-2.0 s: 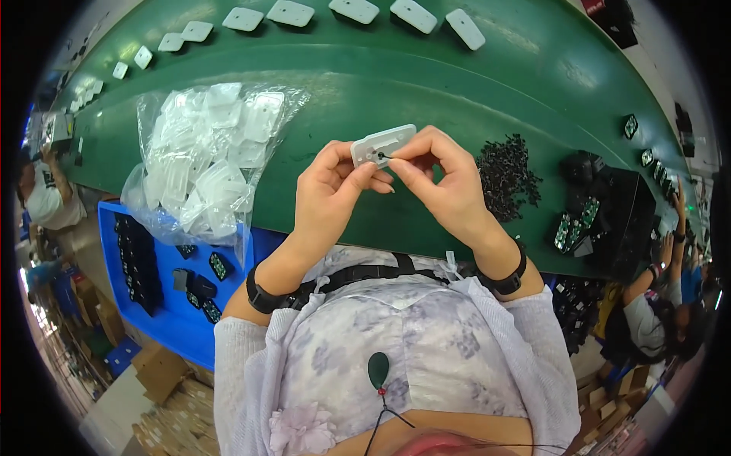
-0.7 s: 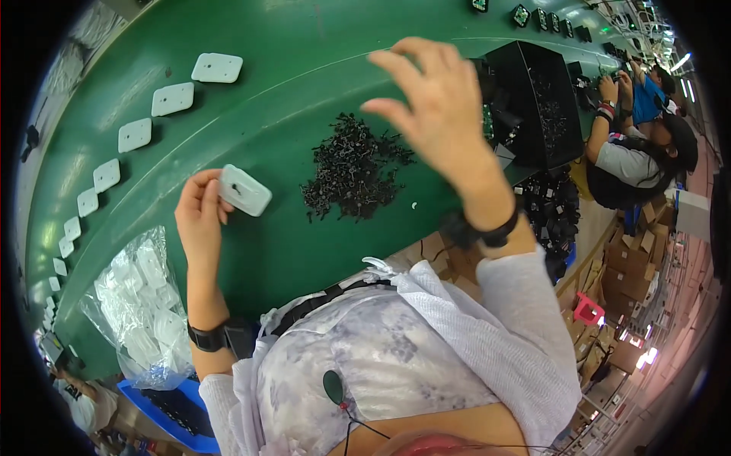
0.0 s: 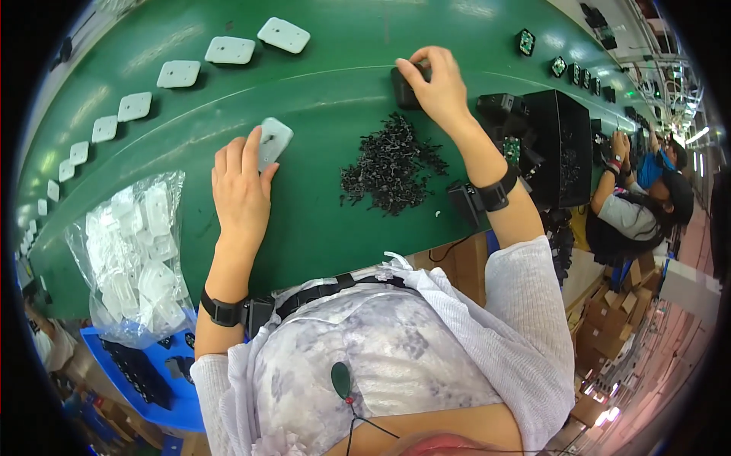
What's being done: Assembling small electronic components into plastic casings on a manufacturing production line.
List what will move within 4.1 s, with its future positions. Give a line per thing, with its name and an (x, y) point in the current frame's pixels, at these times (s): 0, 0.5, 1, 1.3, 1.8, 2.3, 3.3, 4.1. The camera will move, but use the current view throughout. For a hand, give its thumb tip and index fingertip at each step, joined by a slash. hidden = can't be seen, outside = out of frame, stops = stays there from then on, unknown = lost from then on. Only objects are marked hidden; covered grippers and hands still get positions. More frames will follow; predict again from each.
translucent white plastic cover: (272, 141) (299, 136) (299, 135) (299, 135) (299, 134) (278, 140) (344, 25) (302, 30)
black charger housing: (409, 87) (407, 73) (292, 138) (301, 137) (282, 125) (259, 130) (337, 36) (299, 45)
small black plastic pin: (272, 138) (302, 133) hidden hidden hidden hidden hidden hidden
left hand: (271, 165)/(257, 129) (284, 151)/(285, 119) (266, 159)/(280, 126) (282, 157)/(288, 123) (291, 152)/(292, 147) (282, 163)/(280, 151) (151, 221)/(137, 208) (206, 226)/(193, 204)
right hand: (409, 60)/(415, 51) (417, 85)/(404, 57) (311, 145)/(294, 124) (311, 140)/(297, 117) (301, 127)/(298, 99) (289, 119)/(279, 87) (361, 31)/(362, 23) (369, 126)/(369, 120)

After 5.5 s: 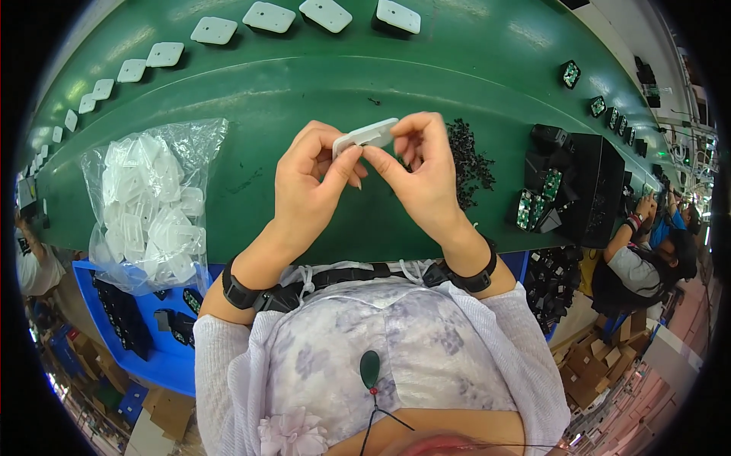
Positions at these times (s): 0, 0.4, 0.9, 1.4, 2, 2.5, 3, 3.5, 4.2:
translucent white plastic cover: (365, 136) (381, 148) (310, 127) (336, 131) (329, 122) (341, 120) (355, 118) (438, 37) (341, 119)
black charger housing: (570, 75) (570, 75) (532, 63) (483, 53) (353, 116) (347, 119) (329, 105) (324, 103) (317, 99)
small black plastic pin: (362, 145) (331, 134) (301, 125) hidden hidden hidden hidden hidden hidden
left hand: (355, 149)/(355, 151) (363, 156)/(365, 154) (286, 101)/(295, 102) (333, 150)/(330, 111) (315, 140)/(330, 101) (332, 153)/(340, 112) (344, 134)/(346, 128) (151, 211)/(144, 204) (348, 145)/(313, 103)
right hand: (373, 148)/(388, 138) (376, 157)/(395, 147) (545, 44)/(570, 49) (469, 67)/(478, 39) (375, 128)/(365, 98) (363, 135)/(351, 107) (365, 116)/(357, 80) (448, 29)/(452, 15) (368, 107)/(367, 85)

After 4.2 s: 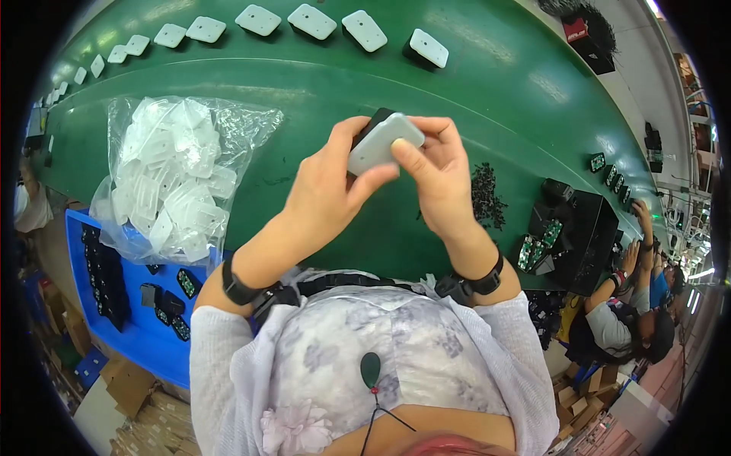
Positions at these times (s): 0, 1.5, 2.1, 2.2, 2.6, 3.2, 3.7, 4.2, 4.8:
translucent white plastic cover: (386, 145) (441, 128) (482, 87) (483, 84) (482, 79) (459, 65) stops
black charger housing: (373, 124) (440, 107) (467, 82) (468, 79) (464, 78) (441, 71) stops
translucent white plastic cover: hidden hidden hidden hidden hidden (341, 175) (393, 174) (376, 156) (384, 168)
small black plastic pin: (419, 134) (419, 134) (419, 134) (419, 134) (419, 134) (406, 148) (393, 162) (388, 164) (382, 167)
left hand: (383, 167)/(359, 122) (256, 163)/(249, 152) (156, 154)/(161, 122) (153, 162)/(160, 127) (143, 171)/(141, 165) (314, 165)/(327, 153) (390, 167)/(390, 157) (376, 169)/(375, 163) (372, 175)/(373, 157)
right hand: (409, 139)/(409, 117) (459, 125)/(471, 88) (481, 82)/(464, 62) (480, 80)/(463, 58) (472, 76)/(463, 55) (421, 137)/(421, 125) (405, 163)/(415, 152) (387, 167)/(393, 154) (389, 175)/(397, 172)

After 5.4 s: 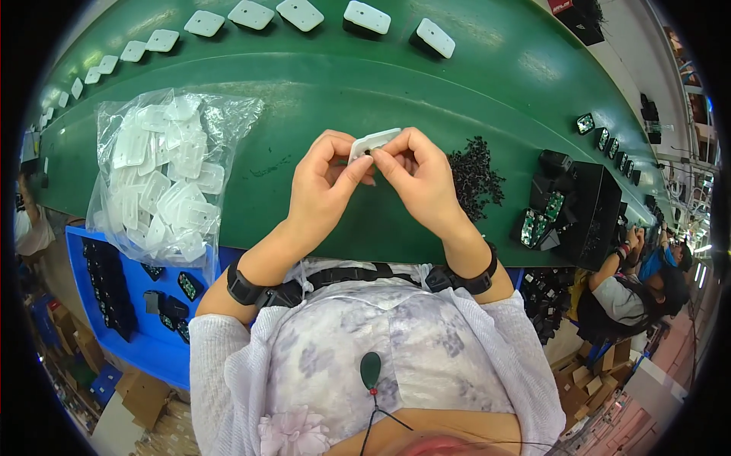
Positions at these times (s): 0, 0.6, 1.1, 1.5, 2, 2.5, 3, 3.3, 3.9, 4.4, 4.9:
translucent white plastic cover: (375, 142) (386, 160) (323, 134) (335, 128) (379, 126) (385, 122) (391, 117) (395, 114) (391, 134) (376, 156) (384, 184)
black charger housing: (529, 229) (529, 229) (535, 203) (540, 180) (464, 107) (375, 127) (380, 126) (392, 94) (378, 120) (371, 140) (387, 162)
small black plastic pin: (368, 152) (338, 137) (316, 127) (345, 126) (382, 126) hidden hidden hidden hidden hidden hidden
left hand: (366, 158)/(364, 152) (371, 166)/(369, 165) (312, 108)/(316, 105) (343, 148)/(332, 104) (353, 139)/(370, 103) (339, 140)/(366, 112) (352, 150)/(374, 116) (378, 125)/(372, 114) (375, 139)/(374, 143) (384, 162)/(365, 130) (397, 185)/(383, 156)
right hand: (376, 155)/(386, 156) (382, 169)/(398, 160) (489, 233)/(510, 199) (527, 190)/(535, 172) (462, 119)/(462, 92) (395, 141)/(380, 117) (403, 142)/(386, 117) (411, 98)/(398, 82) (401, 128)/(392, 99) (398, 162)/(387, 115) (406, 162)/(389, 144)

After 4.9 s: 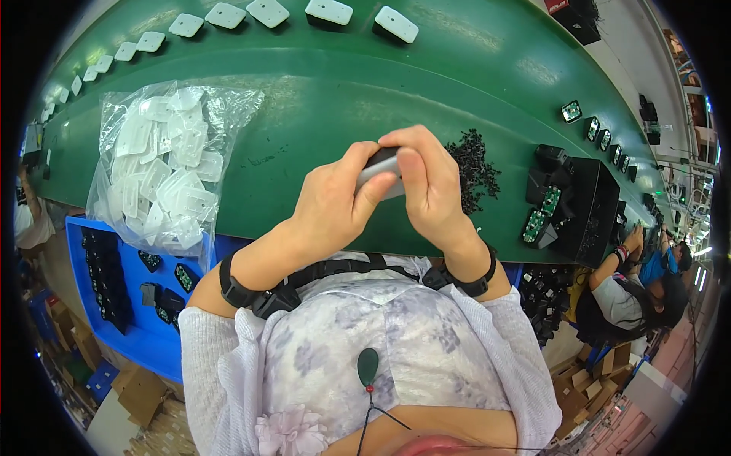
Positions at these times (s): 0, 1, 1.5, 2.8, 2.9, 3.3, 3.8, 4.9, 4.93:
translucent white plastic cover: (382, 178) (361, 153) (354, 144) (350, 147) (349, 148) (349, 149) (350, 142) (347, 149) (347, 149)
black charger housing: (383, 155) (369, 141) (377, 139) (409, 99) stops
left hand: (394, 180)/(381, 151) (365, 161)/(373, 126) (360, 171)/(349, 116) (337, 167)/(339, 131) (336, 168)/(337, 131) (339, 170)/(342, 131) (344, 149)/(343, 157) (331, 165)/(332, 138) (331, 165)/(332, 138)
right hand: (402, 157)/(388, 139) (382, 158)/(380, 113) (382, 156)/(388, 114) (410, 112)/(413, 93) (396, 128)/(397, 112) (369, 151)/(367, 142) (365, 162)/(363, 150) (368, 147)/(365, 142) (369, 147)/(366, 141)

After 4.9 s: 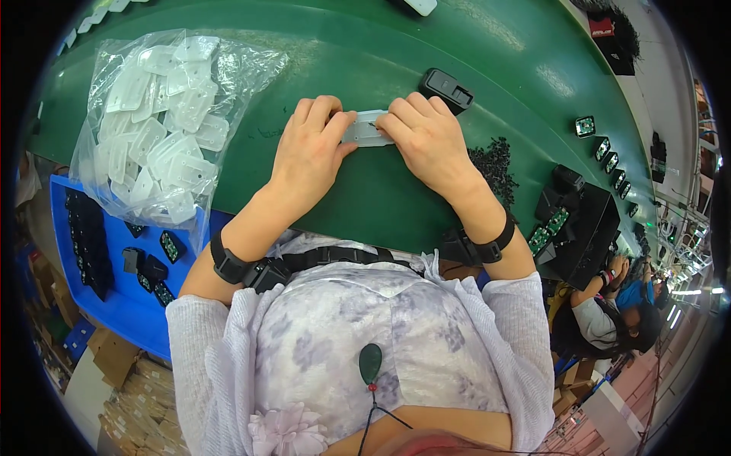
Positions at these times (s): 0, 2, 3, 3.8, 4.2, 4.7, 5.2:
translucent white plastic cover: (367, 129) (369, 131) (370, 132) (359, 140) (374, 136) (395, 130) (462, 63)
black charger housing: (445, 91) (445, 91) (445, 91) (373, 127) (376, 129) (382, 110) (457, 40)
left hand: (346, 143)/(353, 114) (348, 148)/(353, 120) (347, 149)/(355, 119) (331, 135)/(364, 107) (341, 148)/(370, 117) (379, 139)/(370, 128) (253, 111)/(246, 88)
right hand: (390, 130)/(389, 124) (394, 138)/(388, 129) (394, 135)/(385, 127) (390, 141)/(385, 111) (390, 141)/(387, 111) (405, 132)/(403, 89) (467, 58)/(475, 23)

